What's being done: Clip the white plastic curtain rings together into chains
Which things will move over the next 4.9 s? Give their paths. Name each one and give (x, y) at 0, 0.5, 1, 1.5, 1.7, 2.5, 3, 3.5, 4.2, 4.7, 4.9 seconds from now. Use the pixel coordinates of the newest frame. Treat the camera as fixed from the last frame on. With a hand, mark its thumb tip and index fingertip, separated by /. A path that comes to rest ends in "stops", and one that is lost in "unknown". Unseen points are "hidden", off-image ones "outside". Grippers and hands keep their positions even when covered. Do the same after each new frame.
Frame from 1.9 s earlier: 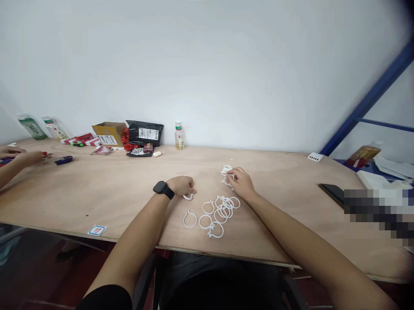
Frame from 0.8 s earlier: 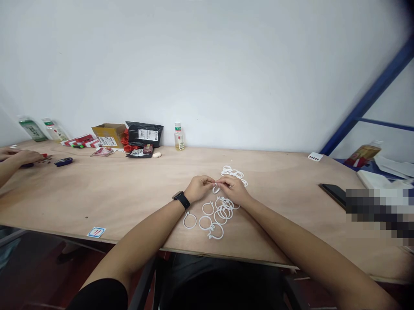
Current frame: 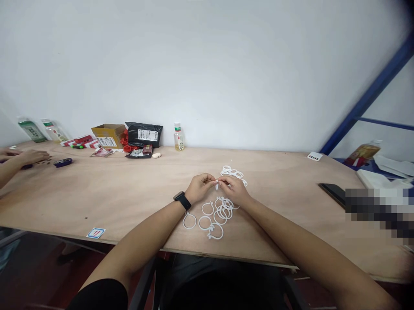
white plastic curtain ring: (208, 208) (208, 208) (210, 188) (216, 187) (217, 187) hidden hidden hidden hidden hidden hidden
white plastic curtain ring: (190, 221) (190, 221) (190, 221) (190, 221) (190, 221) (190, 221) (198, 210) (204, 199) (214, 181) (220, 183) (220, 182)
left hand: (218, 182)/(216, 182) (211, 201)/(212, 196) (213, 184)/(214, 184) (215, 185)/(217, 185) (215, 184)/(215, 187) (194, 219)/(209, 188) (200, 214)/(209, 188) unknown
right hand: (220, 182)/(216, 182) (229, 175)/(225, 173) (217, 184)/(214, 183) (218, 183)/(216, 184) (219, 184)/(217, 185) (215, 210)/(209, 189) (207, 211)/(206, 208) (215, 199)/(214, 193) (217, 181)/(217, 178) (220, 180)/(222, 187) (221, 179)/(220, 180)

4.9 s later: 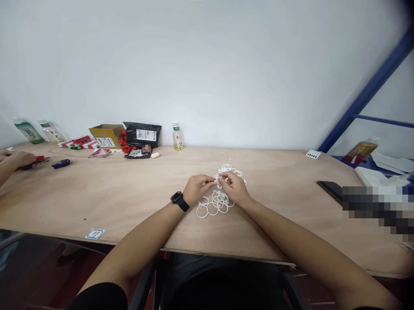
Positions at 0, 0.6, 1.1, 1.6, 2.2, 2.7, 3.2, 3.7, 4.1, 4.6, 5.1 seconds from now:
white plastic curtain ring: hidden hidden hidden (215, 188) (218, 186) (216, 186) (218, 180) hidden hidden hidden hidden
left hand: (217, 183)/(217, 182) (217, 183)/(215, 184) (213, 189)/(217, 185) (212, 185)/(213, 184) (215, 183)/(218, 182) (215, 182)/(216, 183) (216, 182)/(217, 182) (215, 193)/(222, 196) (212, 184)/(216, 184) (213, 179)/(214, 178) (214, 177)/(216, 176)

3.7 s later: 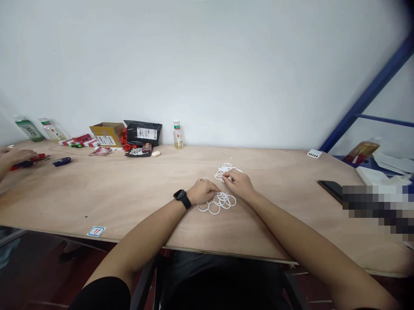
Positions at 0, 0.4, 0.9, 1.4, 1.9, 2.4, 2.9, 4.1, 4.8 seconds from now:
white plastic curtain ring: hidden (218, 187) (216, 183) (219, 179) (217, 177) (217, 183) (218, 183) hidden hidden
white plastic curtain ring: (230, 201) (230, 201) (230, 201) (230, 201) (230, 201) (230, 201) (230, 201) (226, 196) (221, 188)
left hand: (216, 192)/(223, 195) (213, 183)/(217, 183) (214, 178)/(216, 177) (215, 176)/(217, 175) (213, 174)/(214, 173) (218, 181)/(218, 180) (218, 181)/(219, 182) (217, 192)/(217, 191) (218, 184)/(221, 186)
right hand: (224, 177)/(221, 177) (219, 183)/(217, 182) (219, 183)/(216, 184) (217, 184)/(215, 179) (215, 188)/(216, 182) (219, 181)/(216, 179) (220, 180)/(217, 181) (224, 189)/(225, 190) (222, 182)/(218, 183)

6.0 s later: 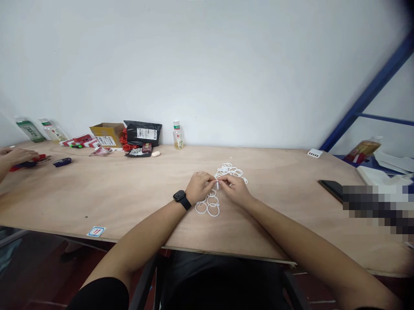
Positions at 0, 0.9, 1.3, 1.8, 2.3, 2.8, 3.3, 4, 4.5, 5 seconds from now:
white plastic curtain ring: (211, 193) (210, 188) (216, 184) (216, 184) (217, 182) hidden hidden hidden hidden hidden
white plastic curtain ring: (213, 201) (213, 201) (213, 201) (213, 201) (213, 201) (213, 201) (215, 202) (214, 198) (219, 186) (217, 184)
left hand: (216, 181)/(215, 183) (211, 184)/(212, 184) (216, 183)/(217, 182) (217, 184)/(214, 185) (217, 181)/(215, 181) (212, 188)/(217, 184) (211, 192)/(213, 194) (216, 205)/(211, 189) (216, 193)/(216, 183) (218, 183)/(216, 183)
right hand: (220, 181)/(216, 181) (216, 186)/(212, 183) (218, 182)/(215, 182) (219, 181)/(216, 183) (220, 180)/(216, 180) (225, 177)/(220, 176) (220, 188)/(215, 188) (219, 196)/(214, 195) (221, 180)/(216, 179) (220, 181)/(216, 181)

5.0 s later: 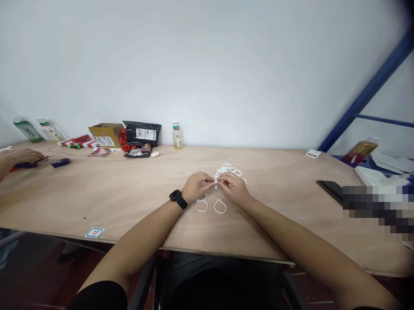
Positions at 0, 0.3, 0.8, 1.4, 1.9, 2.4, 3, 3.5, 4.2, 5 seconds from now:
white plastic curtain ring: (202, 205) (202, 205) (202, 205) (202, 205) (202, 205) (202, 205) (202, 205) (202, 205) (212, 184) (215, 183)
white plastic curtain ring: (202, 197) (202, 197) (202, 197) (203, 195) (207, 181) (214, 181) (216, 183) hidden hidden hidden
left hand: (217, 184)/(216, 184) (216, 183)/(215, 184) (216, 182)/(215, 184) (202, 191)/(203, 191) (204, 180)/(208, 177) (212, 180)/(214, 175) (215, 182)/(215, 184) (205, 189)/(209, 187) (213, 183)/(214, 182) (214, 182)/(217, 182)
right hand: (219, 181)/(215, 181) (219, 182)/(214, 183) (218, 182)/(214, 181) (226, 176)/(222, 173) (214, 189)/(210, 183) (219, 181)/(214, 179) (218, 183)/(215, 183) (226, 175)/(224, 174) (215, 184)/(211, 182) (217, 182)/(216, 183)

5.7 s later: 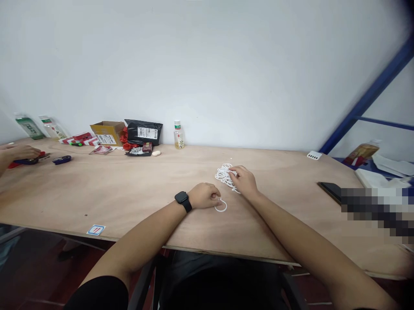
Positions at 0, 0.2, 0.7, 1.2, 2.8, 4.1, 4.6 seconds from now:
white plastic curtain ring: (221, 205) (213, 198) (213, 188) (216, 187) hidden hidden hidden
pile of white curtain rings: (226, 175) (226, 175) (226, 175) (226, 175) (228, 178) (217, 203) (218, 202)
left hand: (220, 202)/(220, 197) (215, 194)/(218, 194) (216, 182)/(215, 183) (218, 182)/(217, 184) (222, 199)/(214, 173) (220, 189)/(221, 178) (220, 186)/(221, 180)
right hand: (230, 172)/(227, 171) (224, 178)/(221, 178) (217, 182)/(214, 182) (217, 181)/(217, 182) (220, 169)/(220, 166) (220, 188)/(216, 187) (224, 175)/(222, 179)

